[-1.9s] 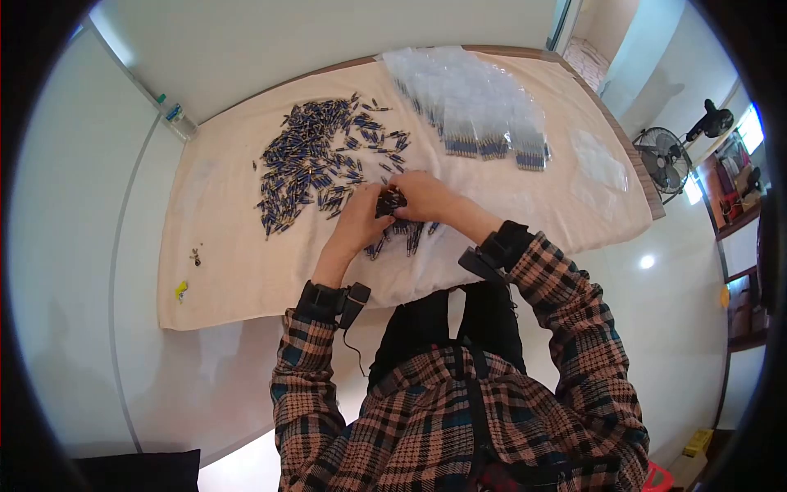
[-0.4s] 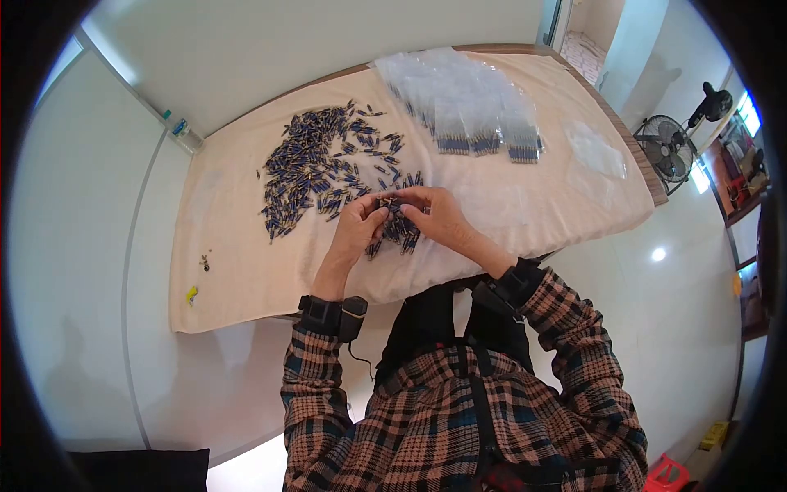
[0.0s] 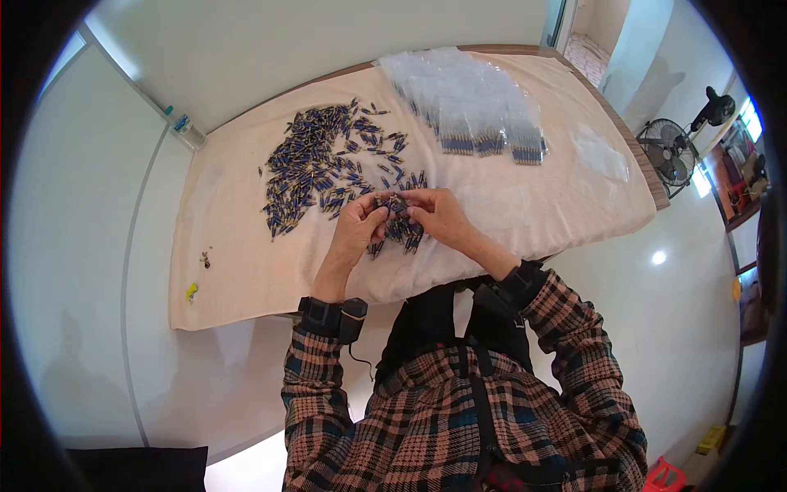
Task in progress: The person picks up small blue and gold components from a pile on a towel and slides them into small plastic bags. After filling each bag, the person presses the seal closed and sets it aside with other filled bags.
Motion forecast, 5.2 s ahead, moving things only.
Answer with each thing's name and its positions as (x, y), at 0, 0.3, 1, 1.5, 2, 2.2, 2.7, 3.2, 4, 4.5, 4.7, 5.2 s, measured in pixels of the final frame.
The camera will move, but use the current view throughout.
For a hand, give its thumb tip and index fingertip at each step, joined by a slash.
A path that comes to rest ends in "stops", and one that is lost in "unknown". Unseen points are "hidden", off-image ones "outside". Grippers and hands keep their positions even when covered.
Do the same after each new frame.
bunch of blue and gold components: (395, 203) (398, 203) (401, 208) (408, 209) (431, 220) (449, 228) (485, 260) (487, 269) (493, 279) (548, 210) (540, 204) (541, 203)
left hand: (387, 208)/(392, 193) (388, 208)/(390, 198) (401, 213)/(408, 205) (392, 212)/(399, 205) (431, 225)/(428, 222) (446, 232)/(445, 234) (485, 268)/(485, 273) (489, 276)/(490, 281) (493, 285)/(497, 288) (478, 222)/(482, 212) (475, 217)/(479, 207) (480, 224)/(484, 211)
right hand: (408, 210)/(400, 196) (412, 205)/(408, 199) (414, 218)/(409, 211) (420, 214)/(420, 206) (433, 222)/(431, 229) (452, 233)/(451, 240) (494, 259)/(486, 252) (500, 268)/(494, 259) (509, 277)/(504, 272) (557, 215)/(554, 212) (554, 202)/(549, 200) (553, 200)/(548, 199)

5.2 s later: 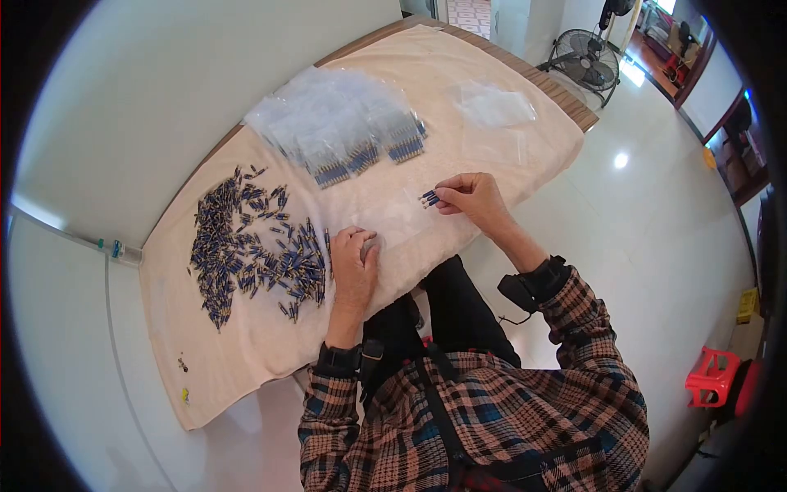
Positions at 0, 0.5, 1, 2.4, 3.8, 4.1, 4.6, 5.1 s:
bunch of blue and gold components: (429, 198) (412, 214) (408, 216) (392, 203) (398, 210) stops
left hand: (374, 250)/(371, 236) (374, 250)/(371, 236) (381, 250)/(380, 235) (385, 259)/(392, 247) (296, 275)/(291, 261) (294, 264)/(291, 259) (295, 270)/(293, 267) (292, 264)/(290, 263)
right hand: (439, 191)/(436, 190) (423, 209)/(423, 208) (420, 212)/(421, 210) (398, 212)/(409, 189) (311, 274)/(300, 258) (311, 262)/(307, 254) (313, 255)/(310, 252) (313, 253)/(313, 252)

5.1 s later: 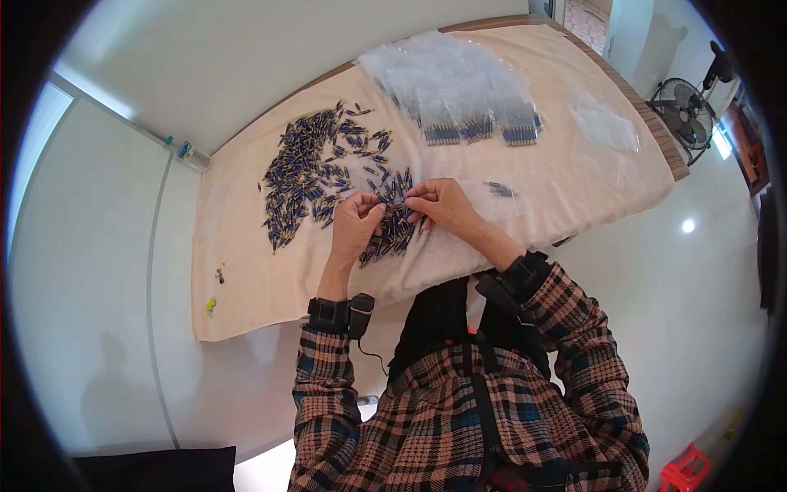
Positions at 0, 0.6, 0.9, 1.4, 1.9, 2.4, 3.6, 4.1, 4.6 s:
bunch of blue and gold components: (395, 203) (394, 205) (406, 197) (418, 194) (416, 197) (418, 198) (421, 209) (428, 208) (436, 210)
left hand: (382, 206)/(380, 205) (380, 209)/(382, 207) (372, 206)/(378, 201) (387, 207)/(387, 204) (392, 223)/(397, 215) (381, 219)/(381, 213) (415, 217)/(416, 216) (422, 214)/(425, 212) (430, 212)/(432, 206)
right hand: (408, 202)/(407, 202) (406, 205)/(402, 199) (410, 196)/(405, 196) (421, 183)/(416, 188) (420, 187)/(418, 194) (422, 187)/(420, 194) (435, 211)/(431, 202) (434, 217)/(426, 207) (446, 215)/(440, 205)

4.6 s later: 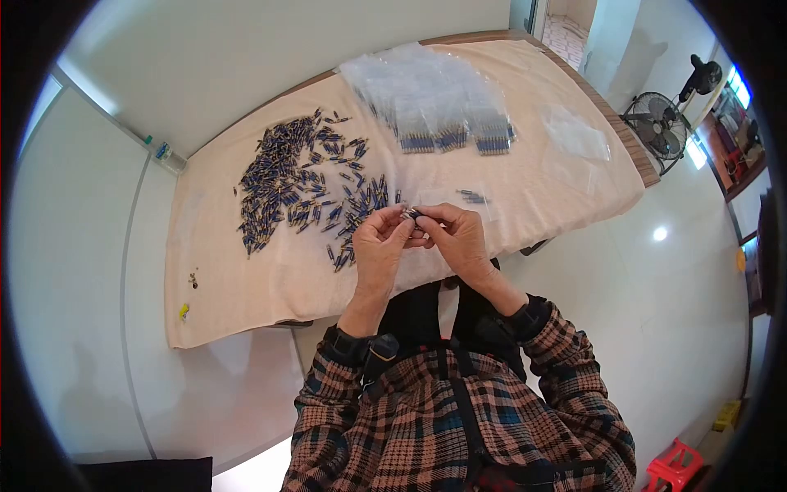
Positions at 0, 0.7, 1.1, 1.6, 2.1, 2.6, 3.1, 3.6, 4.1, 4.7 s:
bunch of blue and gold components: (412, 214) (436, 230) (473, 234) (509, 196) (491, 207) (484, 204) (478, 203) (470, 196) stops
left hand: (406, 215)/(408, 210) (424, 228)/(426, 228) (458, 230)/(458, 231) (468, 228)/(466, 217) (467, 224)/(463, 215) (465, 230)/(465, 220) (466, 236)/(478, 222) (461, 236)/(472, 224) (402, 233)/(407, 217) (362, 240)/(361, 218)
right hand: (422, 219)/(415, 209) (444, 236)/(440, 226) (484, 233)/(477, 227) (517, 188)/(514, 190) (497, 205)/(496, 204) (499, 208)/(498, 197) (495, 209)/(493, 194) (485, 201)/(495, 189) (500, 197)/(504, 194) (415, 252)/(414, 242)

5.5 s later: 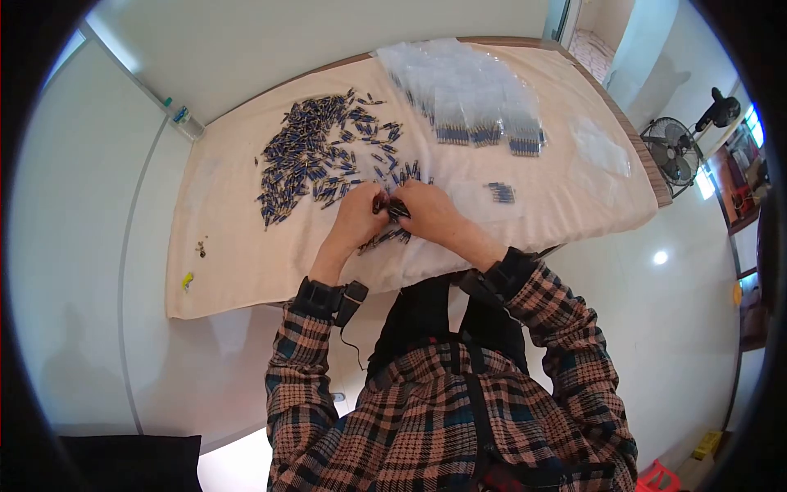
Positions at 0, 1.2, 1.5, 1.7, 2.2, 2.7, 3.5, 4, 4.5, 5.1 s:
bunch of blue and gold components: (393, 205) (398, 190) (399, 193) (404, 191) (409, 191) (414, 200) (437, 182) (442, 192) (442, 196) (452, 210)
left hand: (386, 214)/(381, 201) (387, 195)/(390, 188) (392, 195)/(394, 190) (396, 198)/(398, 198) (405, 199)/(404, 199) (408, 202)/(411, 202) (408, 196)/(405, 197) (411, 204)/(405, 203) (433, 201)/(432, 203) (444, 205)/(444, 203)
right hand: (402, 220)/(398, 203) (406, 196)/(399, 186) (405, 193)/(393, 189) (416, 182)/(401, 180) (420, 184)/(406, 179) (416, 206)/(405, 191) (445, 189)/(442, 189) (451, 198)/(450, 199) (451, 201)/(449, 197) (459, 213)/(456, 211)

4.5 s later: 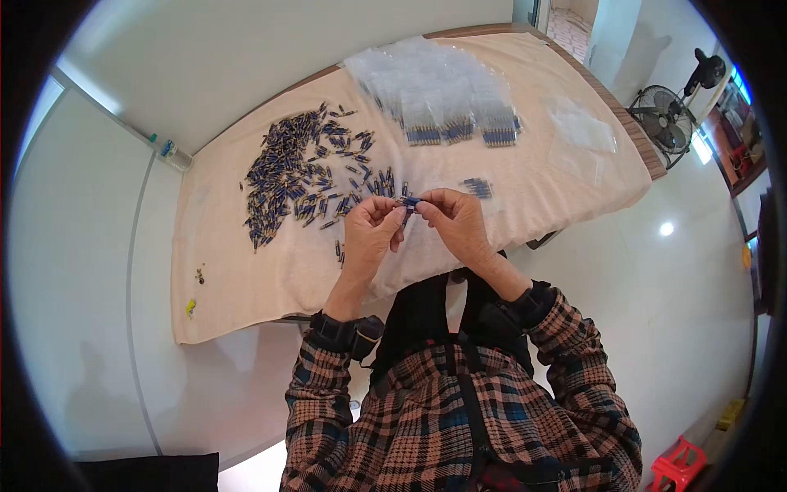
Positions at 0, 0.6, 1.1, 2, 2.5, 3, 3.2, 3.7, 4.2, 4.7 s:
small clear plastic bag: (477, 194) (477, 194) (477, 194) (477, 194) (484, 190) (479, 190) (484, 188) (496, 192) (482, 195) (475, 194)
bunch of blue and gold components: (409, 202) (422, 214) (431, 211) (455, 219) (512, 189) (512, 187) (512, 188) (497, 196) (487, 200) (483, 204)
left hand: (400, 208)/(400, 210) (411, 210)/(413, 208) (421, 210)/(424, 208) (442, 217)/(448, 218) (458, 222)/(456, 208) stops
right hand: (420, 205)/(418, 201) (430, 216)/(427, 214) (442, 212)/(438, 202) (469, 220)/(465, 208) (524, 186)/(521, 184) (524, 182)/(520, 181) (523, 182)/(520, 183) (506, 195)/(504, 195) (500, 203)/(499, 197) (502, 207)/(499, 191)

